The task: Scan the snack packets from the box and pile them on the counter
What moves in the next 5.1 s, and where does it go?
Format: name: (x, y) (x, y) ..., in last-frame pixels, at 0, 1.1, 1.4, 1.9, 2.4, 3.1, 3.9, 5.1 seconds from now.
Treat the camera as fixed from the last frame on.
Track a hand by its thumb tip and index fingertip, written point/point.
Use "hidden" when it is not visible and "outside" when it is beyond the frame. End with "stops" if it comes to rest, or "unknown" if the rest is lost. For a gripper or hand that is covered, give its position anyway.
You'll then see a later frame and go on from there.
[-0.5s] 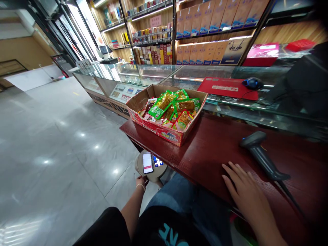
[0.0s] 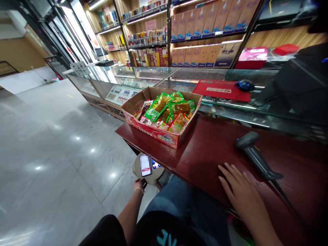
dark gray barcode scanner: (256, 154) (256, 154) (256, 154) (251, 143) (251, 144) (247, 143) (262, 104) (285, 147)
green snack packet: (158, 107) (158, 107) (158, 107) (158, 107) (158, 107) (161, 104) (184, 77) (232, 121)
left hand: (145, 179)/(143, 179) (151, 154)/(152, 152) (132, 143)/(128, 139) (219, 142)/(230, 138) (223, 144)/(232, 140) (162, 118)/(157, 103) (174, 84)/(178, 84) (228, 127)/(223, 125)
right hand: (222, 181)/(219, 167) (252, 175)/(244, 164) (262, 163)/(253, 151) (249, 149)/(250, 139) (250, 153)/(264, 145) (246, 150)/(253, 146) (247, 117)/(257, 106) (278, 154)/(283, 144)

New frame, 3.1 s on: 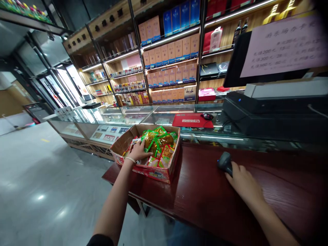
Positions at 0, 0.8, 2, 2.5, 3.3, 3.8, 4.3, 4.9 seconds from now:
dark gray barcode scanner: (225, 163) (217, 134) (246, 162) outside outside (276, 152) (216, 156) (239, 149)
green snack packet: (148, 140) (161, 124) (207, 147) (243, 157) (311, 168) stops
green snack packet: (165, 140) (165, 140) (165, 140) (165, 140) (165, 140) (165, 140) (161, 141) (171, 114)
left hand: (151, 153)/(145, 139) (155, 129)/(158, 127) (206, 153)/(202, 151) (230, 160)/(233, 156) (298, 174)/(300, 160) (206, 138)/(207, 131) (163, 137)/(157, 134) (169, 126)/(165, 126)
right hand: (227, 171)/(231, 165) (212, 145)/(215, 136) (244, 170)/(243, 161) outside outside (257, 156)/(266, 167) (209, 164)/(210, 153) (228, 156)/(231, 158)

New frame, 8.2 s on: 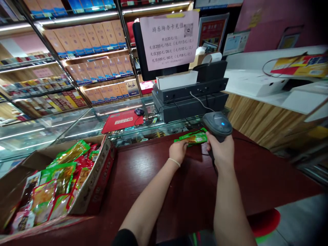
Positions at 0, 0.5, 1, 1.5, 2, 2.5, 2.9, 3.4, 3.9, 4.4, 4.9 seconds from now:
dark gray barcode scanner: (217, 128) (179, 141) (139, 154) (127, 165) (157, 147) (166, 147) (162, 152) (162, 152) (161, 159) (161, 162) (219, 130)
green snack packet: (192, 139) (187, 145) stops
red-edged snack packet: (44, 200) (44, 200) (44, 200) (38, 204) (124, 173) (133, 158) (131, 160) (128, 163) (125, 158) (127, 158) (179, 143)
left hand: (188, 145)/(188, 143) (158, 155)/(161, 146) (26, 190)/(30, 182) (45, 200)/(45, 189) (110, 172)/(108, 172) (135, 168)/(132, 160) unknown

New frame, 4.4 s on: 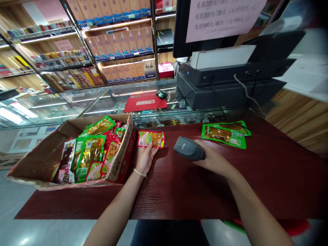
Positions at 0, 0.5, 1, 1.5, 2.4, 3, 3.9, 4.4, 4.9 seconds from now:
dark gray barcode scanner: (189, 150) (274, 124) (285, 127) (226, 129) (170, 152) (196, 136) (191, 142) (275, 127) (259, 128)
red-edged snack packet: (151, 139) (211, 133) (232, 133) (224, 130) stops
green snack packet: (92, 154) (92, 154) (92, 154) (92, 154) (90, 147) (158, 147) (160, 147) (196, 133) (239, 135)
left hand: (152, 143)/(151, 138) (205, 138)/(210, 133) (225, 139)/(229, 130) (177, 153)/(182, 144) (85, 153)/(82, 155) (156, 144)/(155, 143) (158, 152)/(158, 145) (182, 142)/(187, 137) (232, 147)/(234, 136)
right hand: (192, 160)/(187, 148) (258, 130)/(265, 127) (269, 130)/(271, 131) (214, 134)/(216, 137) (166, 163)/(167, 158) (189, 145)/(195, 146) (190, 150)/(189, 140) (261, 132)/(263, 131) unknown

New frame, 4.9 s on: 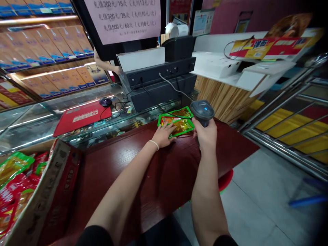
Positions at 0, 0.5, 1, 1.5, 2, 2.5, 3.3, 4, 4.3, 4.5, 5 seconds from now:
dark gray barcode scanner: (179, 119) (165, 125) (91, 168) (87, 181) (117, 153) (136, 145) (136, 152) (209, 116) (208, 116) (191, 116) (129, 150)
green snack packet: (177, 126) (162, 138) stops
red-edged snack packet: outside outside outside (12, 234) outside (110, 166) (108, 166) (167, 128) (179, 128) (178, 131) (178, 131)
left hand: (176, 138)/(176, 127) (131, 154)/(134, 148) outside (22, 223)/(12, 230) outside (100, 170)/(105, 165) (97, 170)/(102, 164) (166, 136)/(168, 128) (175, 140)/(178, 132) (160, 142)/(163, 136) outside/(1, 213)

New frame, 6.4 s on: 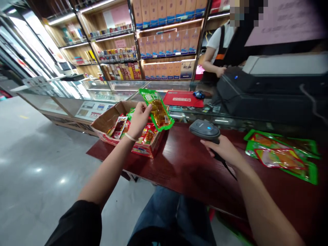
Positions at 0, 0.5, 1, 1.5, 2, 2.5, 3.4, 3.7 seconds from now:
dark gray barcode scanner: (206, 132) (244, 134) (216, 151) (214, 157) (242, 141) outside (284, 137) (224, 133)
green snack packet: (157, 109) (197, 134) (189, 133) (189, 133) (195, 131) (267, 129) (306, 152) (306, 152)
left hand: (152, 106)/(148, 111) (192, 131)/(188, 132) (188, 135)/(186, 131) (187, 134)/(186, 132) (190, 133)/(188, 130) (255, 138)/(256, 132) (227, 138)/(236, 134) (168, 123)/(170, 121)
right hand: (200, 140)/(208, 145) (237, 141)/(243, 146) (217, 161)/(217, 146) (217, 166)/(212, 157) (240, 149)/(241, 142) outside (267, 142)/(270, 148) (216, 141)/(225, 150)

